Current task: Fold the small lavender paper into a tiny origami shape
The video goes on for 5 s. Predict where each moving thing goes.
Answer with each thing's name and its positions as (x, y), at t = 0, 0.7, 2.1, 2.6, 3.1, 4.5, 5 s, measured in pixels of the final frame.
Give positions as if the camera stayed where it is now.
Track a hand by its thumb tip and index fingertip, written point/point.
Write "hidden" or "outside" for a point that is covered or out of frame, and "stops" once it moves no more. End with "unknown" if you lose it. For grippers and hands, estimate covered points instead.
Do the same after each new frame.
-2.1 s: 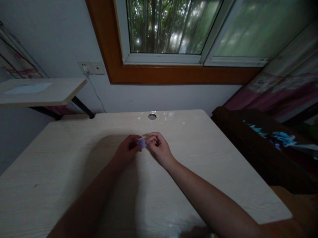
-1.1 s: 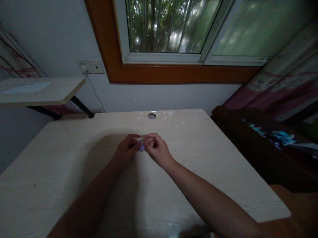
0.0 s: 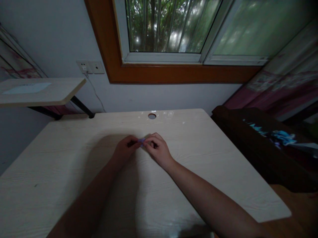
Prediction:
left hand: (141, 144)/(139, 143) (141, 144)/(142, 144) (138, 143)/(139, 143) (138, 143)/(139, 143) (133, 139)/(133, 140) (137, 143)/(136, 139) (137, 142)/(138, 141)
right hand: (144, 144)/(144, 144) (145, 145)/(143, 144) (145, 143)/(144, 144) (146, 142)/(145, 144) (151, 138)/(149, 140) (144, 145)/(143, 145) (144, 145)/(142, 143)

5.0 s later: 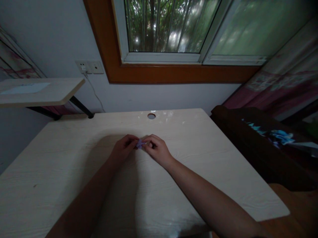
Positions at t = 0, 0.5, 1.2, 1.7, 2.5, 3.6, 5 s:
small lavender origami paper: (140, 143) (141, 144) (143, 150) (143, 153) (138, 145) stops
left hand: (137, 142)/(138, 141) (139, 143)/(140, 142) (144, 154)/(145, 148) (141, 156)/(145, 152) (135, 145)/(136, 146) (133, 144)/(134, 139) (136, 145)/(138, 144)
right hand: (144, 145)/(142, 143) (144, 144)/(143, 143) (154, 135)/(152, 134) (155, 136)/(153, 134) (144, 142)/(141, 142) (142, 147)/(140, 142) (143, 145)/(141, 145)

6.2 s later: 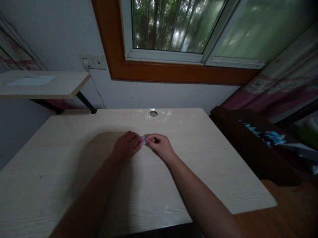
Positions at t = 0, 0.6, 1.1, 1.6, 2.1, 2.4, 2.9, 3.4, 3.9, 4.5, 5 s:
left hand: (141, 142)/(142, 142) (136, 140)/(138, 139) (140, 144)/(142, 143) (140, 144)/(142, 143) (142, 144)/(143, 143) (141, 141)/(141, 135) stops

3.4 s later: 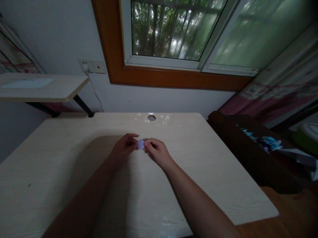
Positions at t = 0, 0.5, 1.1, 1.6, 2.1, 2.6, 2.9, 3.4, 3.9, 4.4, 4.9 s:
left hand: (138, 146)/(138, 138) (138, 147)/(138, 140) (138, 145)/(138, 141) (137, 143)/(138, 139) (137, 142)/(134, 141) (137, 144)/(135, 141) (138, 145)/(137, 143) stops

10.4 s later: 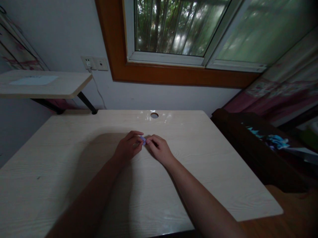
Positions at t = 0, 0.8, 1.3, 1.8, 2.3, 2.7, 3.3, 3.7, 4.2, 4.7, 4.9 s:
right hand: (147, 141)/(145, 143) (149, 140)/(146, 143) (148, 142)/(146, 140) (148, 143)/(147, 142) (148, 145)/(146, 144) (147, 145)/(146, 144) (149, 141)/(148, 141) (149, 141)/(149, 141) (148, 141)/(148, 141) (148, 143)/(149, 138) (149, 144)/(149, 137)

